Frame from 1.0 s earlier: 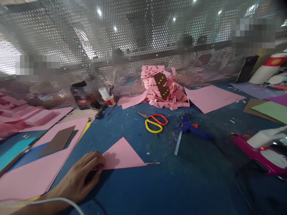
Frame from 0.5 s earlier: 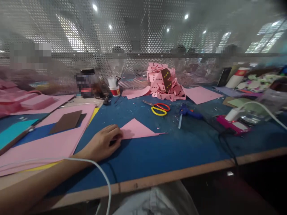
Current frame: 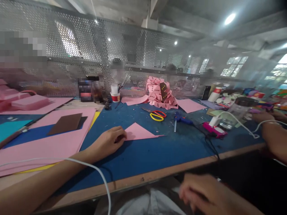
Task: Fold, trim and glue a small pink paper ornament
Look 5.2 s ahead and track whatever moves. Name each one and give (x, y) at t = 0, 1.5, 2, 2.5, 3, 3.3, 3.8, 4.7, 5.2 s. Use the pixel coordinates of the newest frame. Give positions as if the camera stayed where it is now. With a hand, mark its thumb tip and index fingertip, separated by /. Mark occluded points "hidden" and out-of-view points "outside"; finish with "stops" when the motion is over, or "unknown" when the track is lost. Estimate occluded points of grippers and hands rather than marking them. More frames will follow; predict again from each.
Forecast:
left hand: (123, 138)/(125, 140) (132, 137)/(127, 139) (128, 138)/(126, 139) (125, 138)/(125, 137) (122, 139)/(120, 139) (117, 140)/(115, 139) (106, 142)/(107, 141) (124, 139)/(125, 141) (122, 140)/(123, 142)
right hand: (179, 179)/(174, 178) (138, 138)/(139, 136) (146, 137)/(144, 137) (153, 137)/(152, 137) (157, 136)/(155, 136) (158, 136)/(157, 136) (159, 136)/(158, 136) (146, 138)/(147, 137) (147, 138)/(147, 139)

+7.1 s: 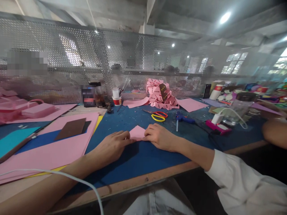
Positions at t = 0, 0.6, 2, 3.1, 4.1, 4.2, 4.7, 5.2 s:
left hand: (125, 142)/(137, 142) (117, 143)/(127, 146) (111, 141)/(116, 145) (118, 142)/(118, 144) (117, 142)/(117, 145) (117, 142)/(117, 144) (117, 139)/(117, 141) (118, 141)/(125, 143)
right hand: (148, 139)/(142, 141) (157, 136)/(152, 140) (160, 126)/(155, 127) (154, 136)/(154, 138) (154, 137)/(154, 139) (154, 137)/(154, 139) (153, 135)/(156, 135) (152, 135)/(156, 135)

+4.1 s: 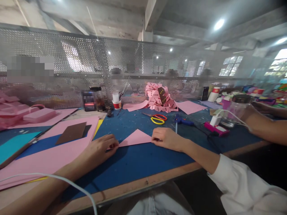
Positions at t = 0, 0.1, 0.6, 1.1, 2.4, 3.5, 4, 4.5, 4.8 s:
left hand: (117, 145)/(117, 148) (117, 145)/(117, 148) (117, 143)/(117, 144) (118, 144)/(125, 146) (121, 146)/(133, 144) (130, 150)/(134, 148) (129, 151)/(132, 148) (132, 151)/(138, 146) (129, 152)/(132, 150)
right hand: (154, 140)/(154, 142) (154, 140)/(154, 142) (152, 138)/(155, 138) (152, 138)/(155, 138) (149, 143)/(148, 142) (149, 144)/(141, 144) (154, 143)/(147, 143) (151, 143)/(142, 143) (156, 142)/(150, 143)

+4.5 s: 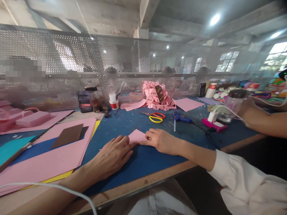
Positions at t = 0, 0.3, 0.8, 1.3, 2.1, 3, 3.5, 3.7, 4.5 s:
pink paper triangle: (137, 137) (137, 138) (137, 138) (136, 138) (135, 139) (136, 138) (135, 123) (136, 121) (139, 127)
left hand: (131, 151)/(137, 145) (128, 152)/(131, 150) (124, 153)/(129, 149) (111, 155)/(113, 152) (110, 153)/(111, 152) (132, 146)/(135, 150) (140, 133)/(143, 131) (143, 129)/(144, 131) (138, 130)/(136, 134)
right hand: (150, 142)/(140, 143) (155, 141)/(149, 142) (162, 139)/(154, 140) (162, 139)/(155, 140) (145, 142)/(147, 141) (144, 140)/(146, 140) (146, 129)/(147, 131) (144, 130)/(145, 132) (145, 123)/(149, 126)

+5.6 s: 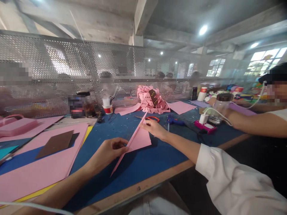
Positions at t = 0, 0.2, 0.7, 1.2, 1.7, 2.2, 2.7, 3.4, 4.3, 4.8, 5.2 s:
pink paper triangle: (138, 139) (136, 141) (134, 141) (133, 142) (131, 144) (129, 147) (128, 148) (129, 148) (130, 147) stops
blue hot glue gun: (174, 121) (174, 121) (171, 120) (172, 111) (142, 121) (137, 139) (134, 141) (135, 141) (139, 136) (141, 134) (143, 132)
left hand: (131, 148)/(129, 146) (128, 147)/(126, 146) (127, 148)/(125, 146) (124, 149)/(124, 147) (119, 150)/(120, 149) (116, 154)/(118, 152) (119, 152)/(118, 152) (117, 152)/(117, 152) (116, 153)/(117, 152) stops
right hand: (140, 125)/(143, 130) (154, 115)/(152, 116) (175, 123)/(174, 119) (171, 115)/(172, 113) (142, 130)/(143, 130) (139, 146)/(136, 141) (136, 149)/(136, 144) (137, 148)/(132, 143) (141, 143)/(138, 139) (143, 141)/(141, 137) (144, 139)/(143, 136)

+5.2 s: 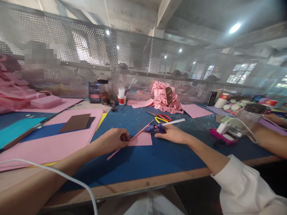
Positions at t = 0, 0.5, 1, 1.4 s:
blue hot glue gun: (157, 128) (158, 127) (162, 119) (178, 115)
right hand: (156, 135)/(155, 132) (157, 134)/(157, 131) (159, 126)/(159, 127) (176, 120)/(177, 116)

